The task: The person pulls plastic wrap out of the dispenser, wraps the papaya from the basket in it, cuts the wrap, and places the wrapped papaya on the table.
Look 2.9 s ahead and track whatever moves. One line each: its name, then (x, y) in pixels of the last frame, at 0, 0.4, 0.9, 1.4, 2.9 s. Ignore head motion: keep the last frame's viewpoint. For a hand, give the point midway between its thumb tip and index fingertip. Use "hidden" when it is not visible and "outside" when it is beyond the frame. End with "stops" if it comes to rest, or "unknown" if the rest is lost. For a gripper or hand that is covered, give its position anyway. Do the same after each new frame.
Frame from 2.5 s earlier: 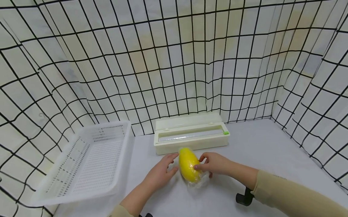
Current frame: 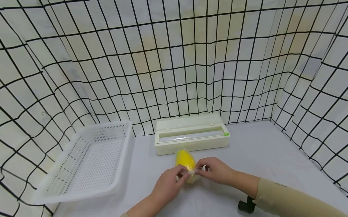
left hand: (183, 174) (178, 169) (175, 163) stops
right hand: (188, 172) (187, 168) (187, 166) (187, 168) (191, 161)

